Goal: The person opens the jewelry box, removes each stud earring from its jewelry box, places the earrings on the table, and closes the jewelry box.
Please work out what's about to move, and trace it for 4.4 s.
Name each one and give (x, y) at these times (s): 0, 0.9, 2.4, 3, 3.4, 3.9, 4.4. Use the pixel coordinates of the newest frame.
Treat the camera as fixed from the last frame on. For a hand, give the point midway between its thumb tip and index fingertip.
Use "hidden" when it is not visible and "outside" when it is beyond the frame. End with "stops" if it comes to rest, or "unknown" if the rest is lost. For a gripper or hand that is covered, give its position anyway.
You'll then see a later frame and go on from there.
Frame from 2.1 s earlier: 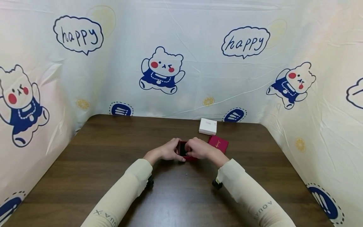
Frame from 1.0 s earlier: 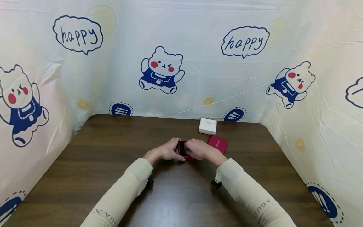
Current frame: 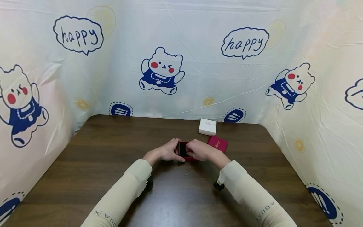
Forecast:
right hand: (182, 155) (184, 156) (188, 162) (185, 170) (185, 172) (186, 171) (188, 167)

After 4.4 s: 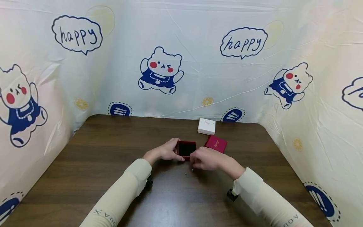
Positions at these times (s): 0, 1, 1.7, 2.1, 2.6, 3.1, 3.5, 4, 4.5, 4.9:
red box lid with gold lettering: (216, 144) (216, 144) (216, 144) (214, 144) (214, 144) (212, 145) (208, 143) (207, 143) (206, 143) (203, 143)
right hand: (187, 166) (195, 157) (205, 147) (208, 146) (209, 145) (207, 145) (203, 144) (201, 144) (199, 144) (196, 145)

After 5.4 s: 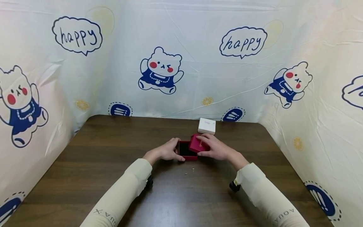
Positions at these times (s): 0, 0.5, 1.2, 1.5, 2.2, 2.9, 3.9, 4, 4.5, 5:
red box lid with gold lettering: (199, 144) (195, 145) (190, 146) (188, 147) stops
right hand: (192, 146) (188, 147) (184, 148) (182, 148) (180, 149) (180, 150) (180, 152) (180, 151) (179, 151) (182, 151)

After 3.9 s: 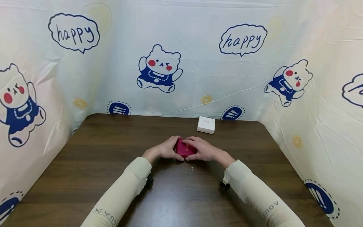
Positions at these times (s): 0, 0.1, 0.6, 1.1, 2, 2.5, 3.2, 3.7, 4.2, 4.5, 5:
red jewelry box base: (185, 157) (185, 157) (187, 157) (188, 155) (165, 134) (153, 132) (153, 133) (149, 135) stops
red box lid with gold lettering: (186, 148) (186, 147) (187, 148) (186, 146) (160, 129) (150, 127) stops
white jewelry box base: (205, 131) (205, 131) (205, 131) (205, 131) (205, 131) (205, 130) (206, 130) (203, 131) (200, 132) (194, 136) (188, 147)
white box lid: (206, 124) (206, 124) (206, 124) (206, 124) (206, 124) (206, 124) (206, 124) (204, 125) (202, 125) (195, 128) (188, 137)
left hand: (177, 148) (178, 148) (178, 149) (176, 148) (150, 131) (139, 130) (136, 130) (139, 125) (158, 131) (168, 135) (175, 139)
right hand: (179, 150) (179, 150) (178, 150) (181, 150) (198, 135) (205, 126) (205, 125) (204, 127) (201, 128) (196, 130) (187, 139)

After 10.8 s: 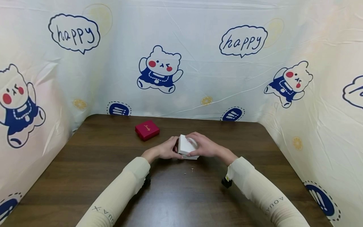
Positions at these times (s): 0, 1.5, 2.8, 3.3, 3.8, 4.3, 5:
white jewelry box base: (188, 157) (189, 151) stops
white box lid: (187, 144) (204, 144) (213, 144) (216, 143) (219, 143) stops
right hand: (181, 146) (197, 145) (208, 144) (211, 142) (214, 142) (214, 143) (208, 144)

